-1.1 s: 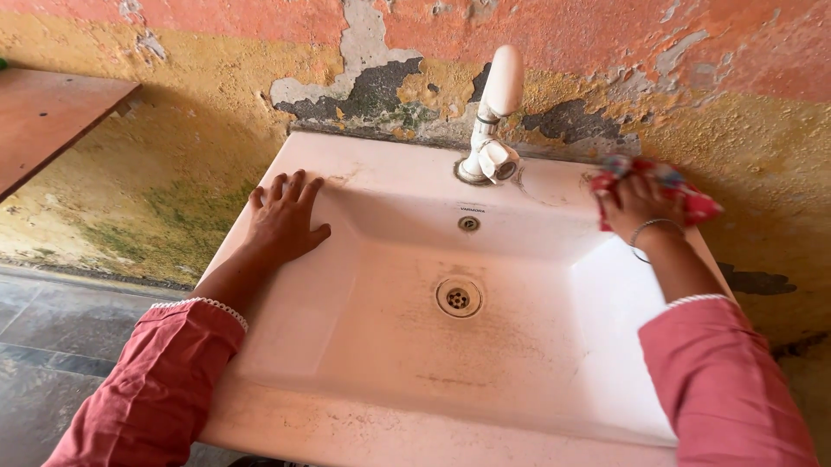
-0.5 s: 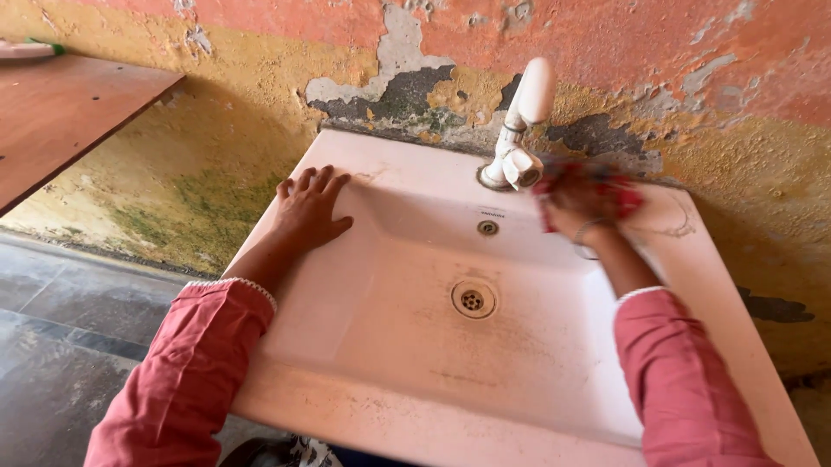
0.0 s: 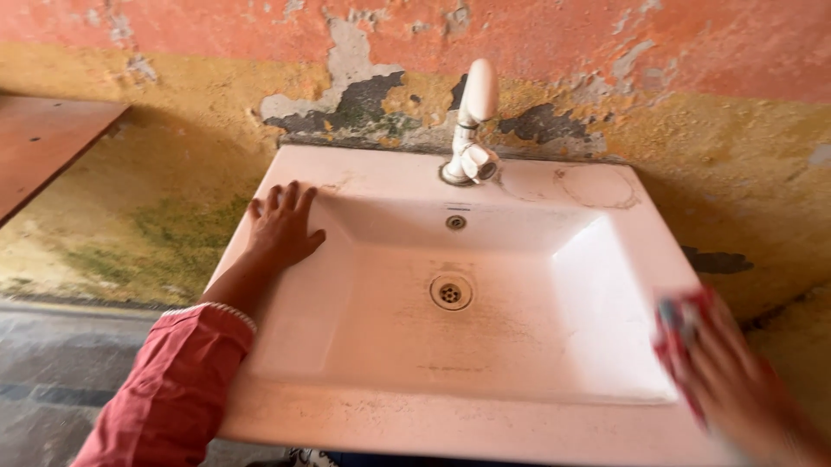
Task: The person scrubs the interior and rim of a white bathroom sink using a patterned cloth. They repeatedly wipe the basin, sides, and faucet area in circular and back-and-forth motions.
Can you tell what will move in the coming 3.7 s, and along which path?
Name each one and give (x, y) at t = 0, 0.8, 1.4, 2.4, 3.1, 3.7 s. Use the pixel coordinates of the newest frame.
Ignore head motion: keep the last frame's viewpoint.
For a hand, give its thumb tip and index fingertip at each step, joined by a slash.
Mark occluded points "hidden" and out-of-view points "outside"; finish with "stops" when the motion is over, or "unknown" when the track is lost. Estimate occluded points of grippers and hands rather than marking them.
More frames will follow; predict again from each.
red patterned cloth: (686, 344) (527, 179) (579, 184) (653, 268) (626, 204) (557, 192)
right hand: (664, 373)/(652, 326) (496, 193)/(500, 179) (535, 193)/(546, 168) (644, 286)/(644, 246) (592, 208)/(594, 185) (551, 189)/(549, 178)

